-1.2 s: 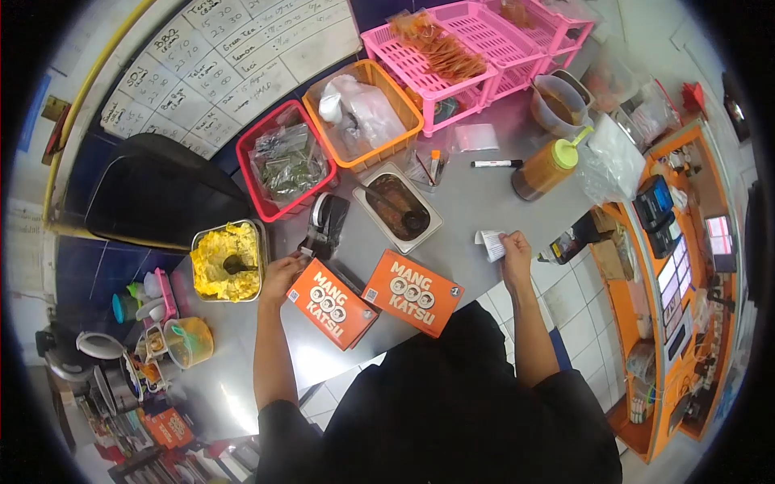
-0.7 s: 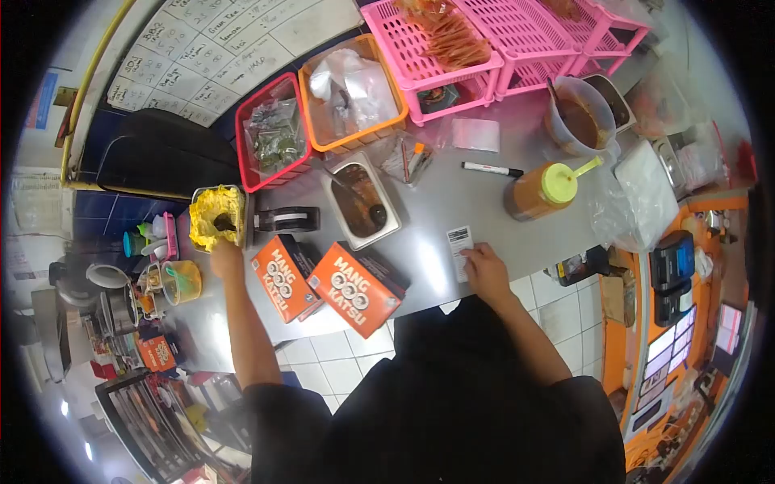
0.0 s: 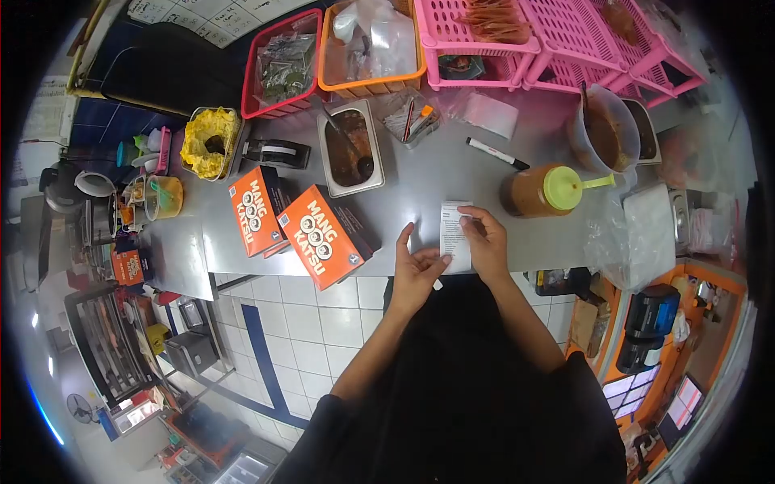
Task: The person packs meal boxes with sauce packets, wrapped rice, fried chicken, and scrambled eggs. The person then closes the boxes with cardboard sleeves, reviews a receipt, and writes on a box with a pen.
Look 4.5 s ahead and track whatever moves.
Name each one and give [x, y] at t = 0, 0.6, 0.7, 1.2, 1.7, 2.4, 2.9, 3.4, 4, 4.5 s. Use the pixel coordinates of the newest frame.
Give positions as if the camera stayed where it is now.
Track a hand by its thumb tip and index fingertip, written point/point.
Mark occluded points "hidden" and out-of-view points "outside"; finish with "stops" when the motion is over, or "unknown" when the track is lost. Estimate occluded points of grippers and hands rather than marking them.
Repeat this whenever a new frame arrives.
white paper receipt: [455, 236] [450, 226] [451, 226] [415, 241] [309, 246] [301, 251] [317, 242] [306, 236] [304, 232] [297, 237]
orange Mang Katsu meal box: [322, 236] [322, 236] [322, 236] [322, 236] [317, 239] [313, 250] [319, 240] [312, 240] [310, 237] [302, 240]
left hand: [446, 259]/[411, 226] [428, 220]/[425, 215] [442, 211]/[441, 208] [378, 235]/[352, 200] [303, 224]/[266, 202] [284, 221]/[285, 214] [303, 216]/[294, 212] [247, 167]/[243, 167] [257, 156]/[263, 154] [257, 162]/[260, 165]
right hand: [462, 223]/[458, 213] [455, 226]/[459, 198] [455, 225]/[463, 196] [412, 239]/[411, 221] [330, 260]/[332, 212] [339, 258]/[312, 207] [340, 263]/[306, 195] [338, 259]/[305, 219] [336, 257]/[314, 219] [324, 265]/[310, 219]

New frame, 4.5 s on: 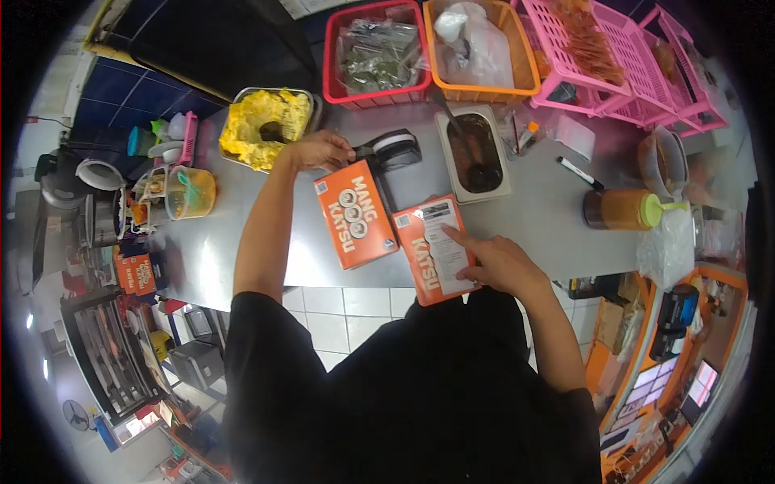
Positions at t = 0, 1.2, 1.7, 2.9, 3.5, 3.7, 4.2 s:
thin brown pen: hidden hidden hidden [463, 297] [446, 317] [446, 311] [432, 293]
left hand: [353, 155]/[353, 159] [466, 292]/[446, 301] [448, 301]/[442, 312] [452, 305]/[444, 296] [454, 294]/[449, 294] [452, 289]/[448, 288] [445, 275]/[441, 273]
right hand: [466, 277]/[449, 227] [472, 272]/[464, 258] [488, 262]/[483, 245] [483, 300]/[486, 291] [478, 281]/[462, 244] [477, 281]/[463, 242] [478, 282]/[464, 234]

